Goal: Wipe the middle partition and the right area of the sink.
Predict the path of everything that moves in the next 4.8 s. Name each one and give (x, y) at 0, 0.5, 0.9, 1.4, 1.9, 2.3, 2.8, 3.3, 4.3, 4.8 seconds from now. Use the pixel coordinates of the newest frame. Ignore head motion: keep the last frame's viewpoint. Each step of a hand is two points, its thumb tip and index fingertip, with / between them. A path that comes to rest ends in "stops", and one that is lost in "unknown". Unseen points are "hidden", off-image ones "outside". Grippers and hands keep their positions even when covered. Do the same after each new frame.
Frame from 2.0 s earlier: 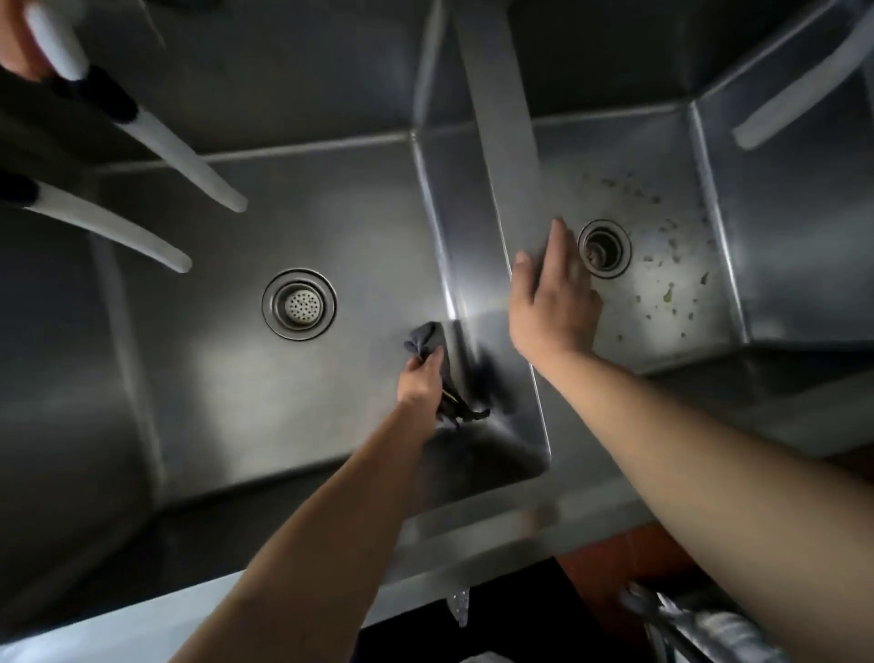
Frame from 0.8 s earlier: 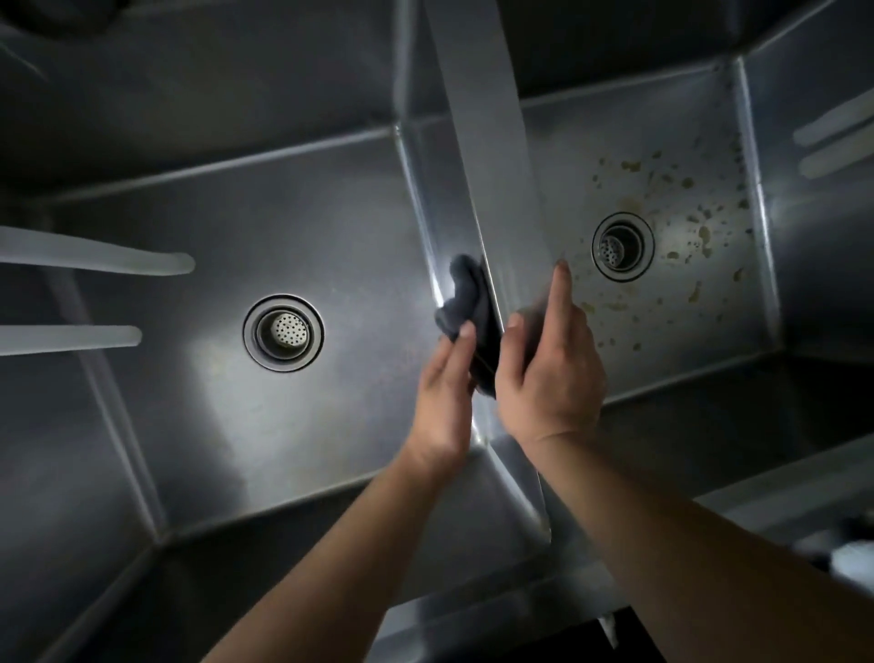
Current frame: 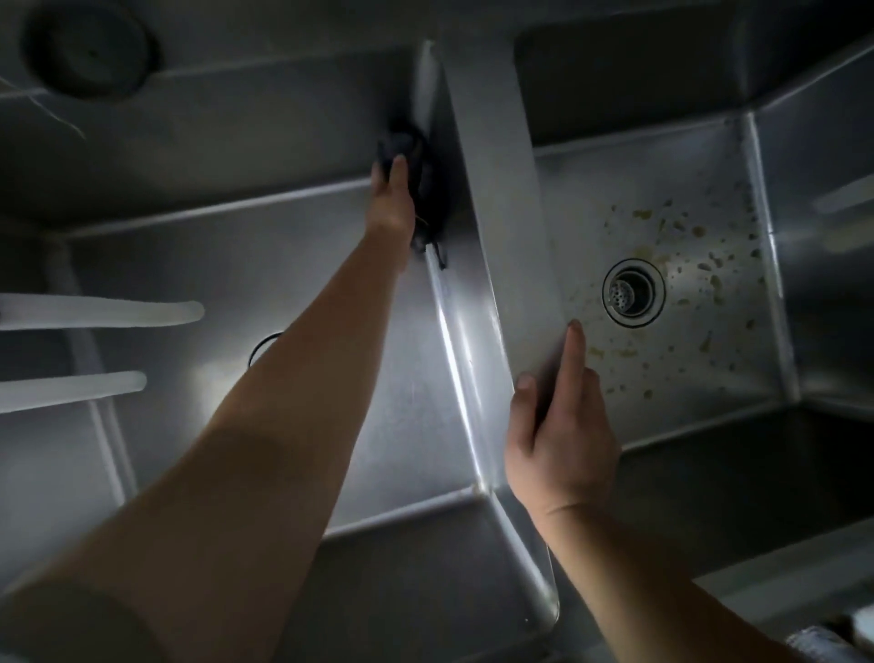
dark gray cleaning cloth: (412, 180) (423, 202) (482, 424) (449, 527) (481, 469) (484, 480) (512, 580) outside (649, 619) outside
left hand: (403, 163)/(392, 160) (434, 214)/(441, 217) (488, 461)/(493, 468) (428, 540)/(446, 524) (461, 445)/(457, 434) (480, 475)/(474, 448) (507, 579)/(515, 551) outside outside/(488, 658) (583, 517)/(564, 439)
right hand: (528, 373)/(572, 326) (532, 376)/(576, 323) (536, 371)/(580, 322) (535, 372)/(581, 325) (534, 373)/(582, 325) (531, 373)/(580, 324) (558, 392)/(588, 333) outside outside/(584, 636) (852, 643)/(856, 582)

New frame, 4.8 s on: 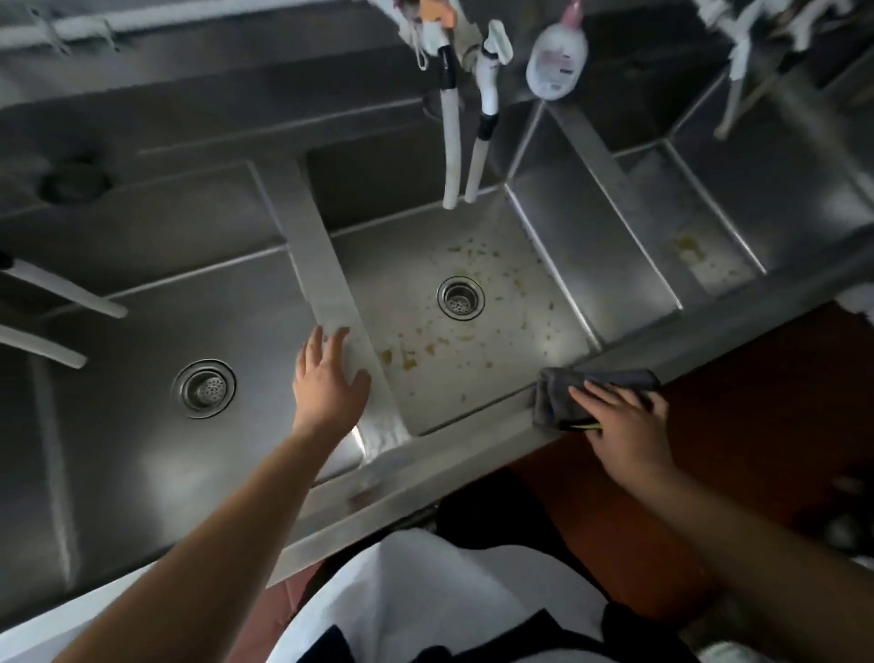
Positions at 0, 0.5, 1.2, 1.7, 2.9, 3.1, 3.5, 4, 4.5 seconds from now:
dark gray cleaning cloth: (584, 396) (537, 339) (454, 239) (400, 315) (391, 347) (400, 366) (439, 331) (365, 263) (364, 301)
left hand: (362, 375)/(342, 330) (374, 302)/(331, 267) (361, 308)/(330, 268) stops
right hand: (589, 451)/(572, 404) (540, 340)/(534, 336) (442, 243)/(458, 230) (401, 338)/(386, 316) (404, 372)/(381, 365) (422, 392)/(395, 388) (458, 351)/(433, 350) (373, 267)/(368, 257) (360, 318)/(357, 307)

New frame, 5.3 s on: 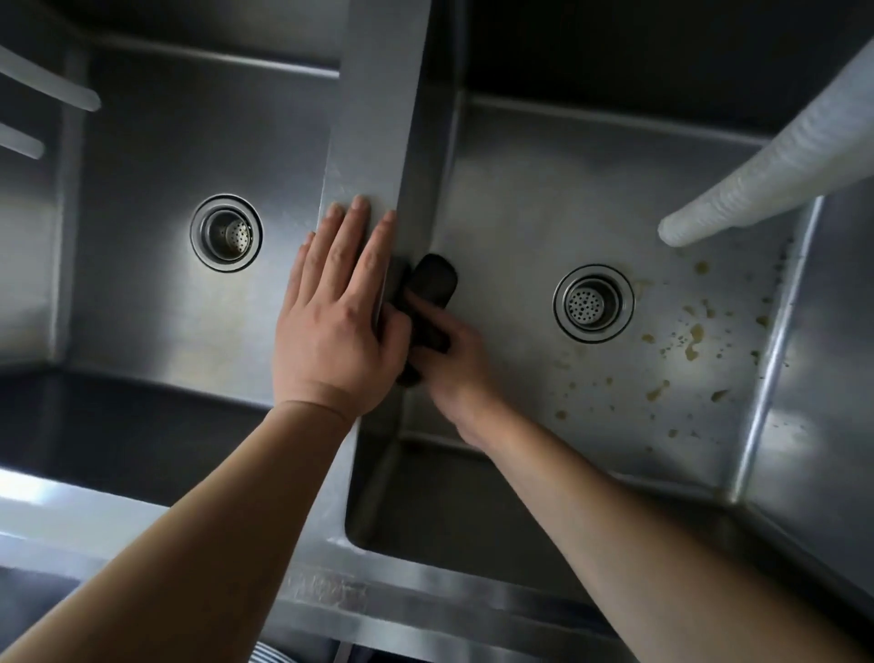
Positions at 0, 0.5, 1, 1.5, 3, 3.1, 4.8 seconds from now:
dark gray cleaning cloth: (426, 309) (484, 379) (497, 434) (497, 407) (601, 431) (640, 432) hidden
left hand: (387, 307)/(377, 211) (385, 307)/(378, 213) (413, 340)/(447, 274) (491, 444)/(516, 404) (575, 464)/(619, 465) (621, 472)/(664, 464) unknown
right hand: (403, 348)/(402, 291) (484, 443)/(456, 399) (632, 531)/(645, 485) (696, 572)/(704, 514) (699, 567)/(732, 512) (703, 569)/(756, 505) unknown

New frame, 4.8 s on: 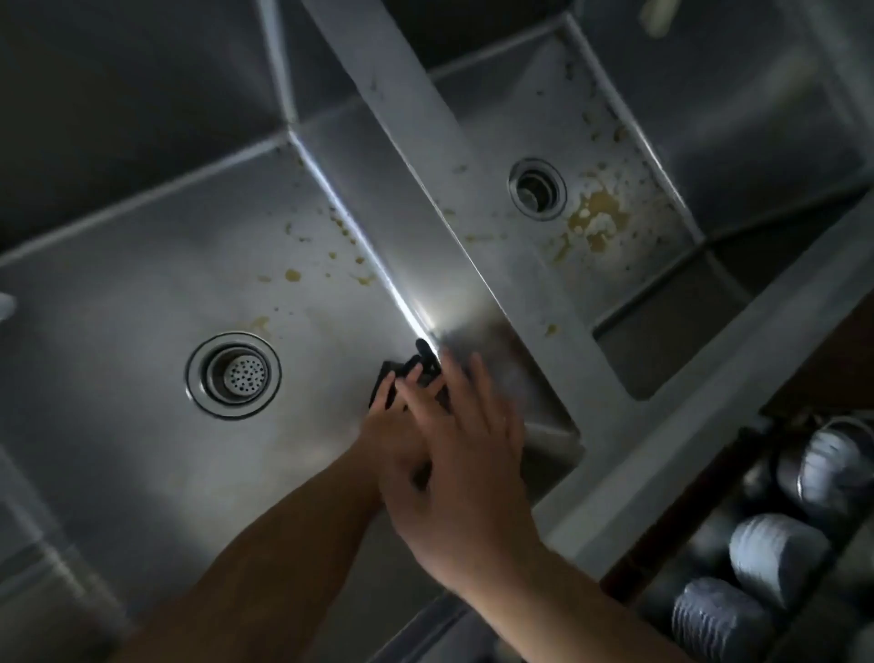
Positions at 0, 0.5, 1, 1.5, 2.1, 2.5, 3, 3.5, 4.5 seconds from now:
dark gray cleaning cloth: hidden (415, 366) (303, 235) (303, 322) (273, 192) (282, 248) (278, 180) (302, 234) (287, 273)

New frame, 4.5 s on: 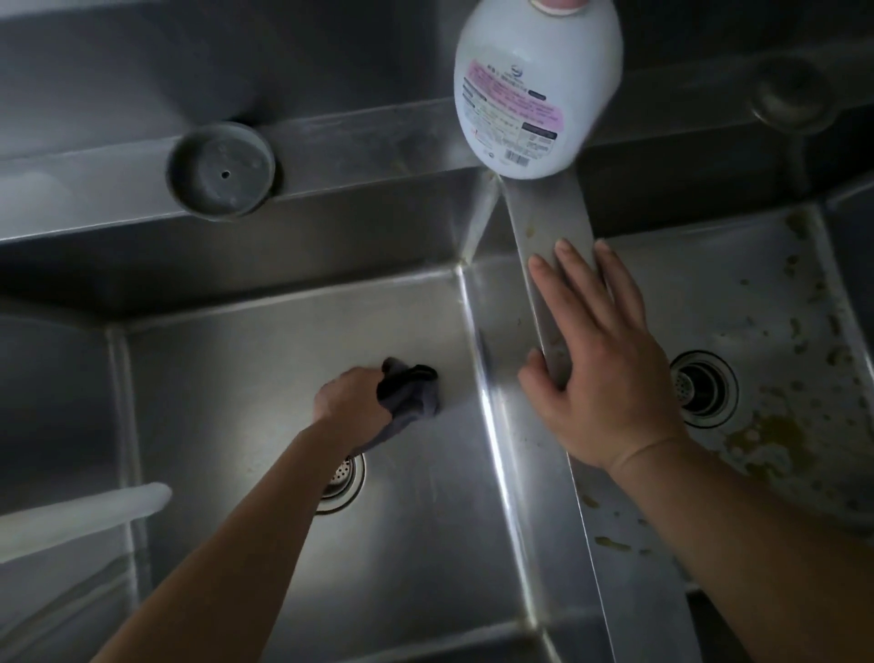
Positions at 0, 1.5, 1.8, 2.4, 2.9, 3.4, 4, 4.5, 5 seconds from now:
dark gray cleaning cloth: (402, 396) (411, 308) (400, 326) (346, 423) (431, 581) (464, 620) outside (558, 277) (556, 282)
left hand: (391, 398)/(387, 385) (467, 316)/(459, 270) (444, 354)/(446, 308) (405, 436)/(379, 392) (449, 617)/(480, 563) (439, 648)/(447, 618) outside outside outside
right hand: (535, 351)/(540, 258) (536, 348)/(541, 257) (535, 350)/(539, 255) (533, 351)/(543, 261) outside/(627, 586) outside (787, 654)/(781, 611) (534, 339)/(521, 257) (542, 333)/(522, 270)

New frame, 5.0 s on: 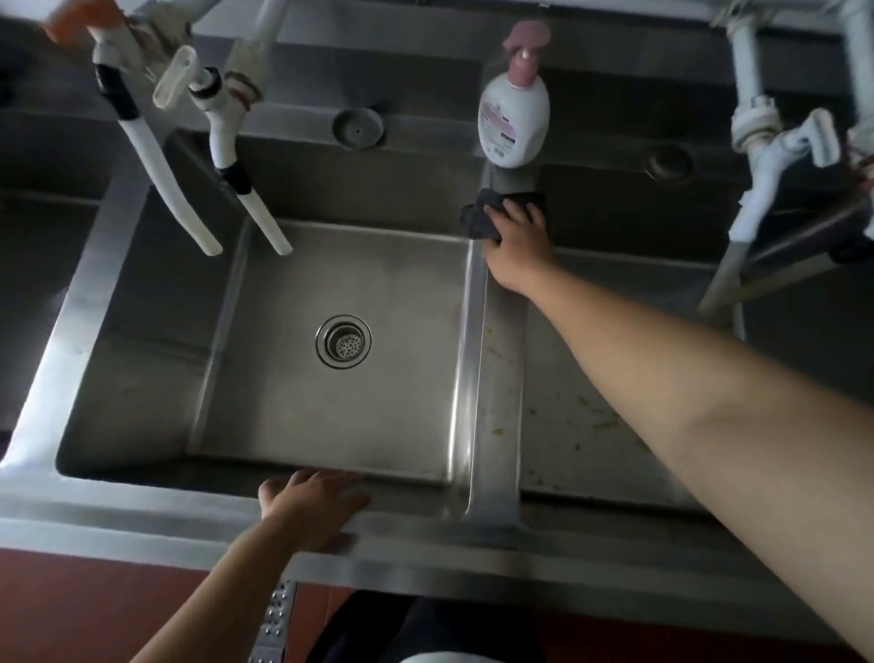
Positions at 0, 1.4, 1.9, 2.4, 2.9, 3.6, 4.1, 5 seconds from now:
dark gray cleaning cloth: (503, 216) (498, 544) (773, 576) (659, 545) (623, 447) (565, 285) (546, 271) (540, 445)
left hand: (360, 529)/(370, 484) (389, 584)/(370, 530) (531, 572)/(514, 513) (510, 458)/(489, 403) (543, 279)/(527, 237) (544, 288)/(527, 236) (542, 289)/(527, 237) (535, 435)/(524, 383)
right hand: (488, 237)/(489, 210) (503, 602)/(457, 563) (750, 619)/(734, 571) (633, 581)/(615, 526) (632, 426)/(617, 422) (545, 302)/(558, 277) (520, 286)/(518, 259) (539, 481)/(518, 457)

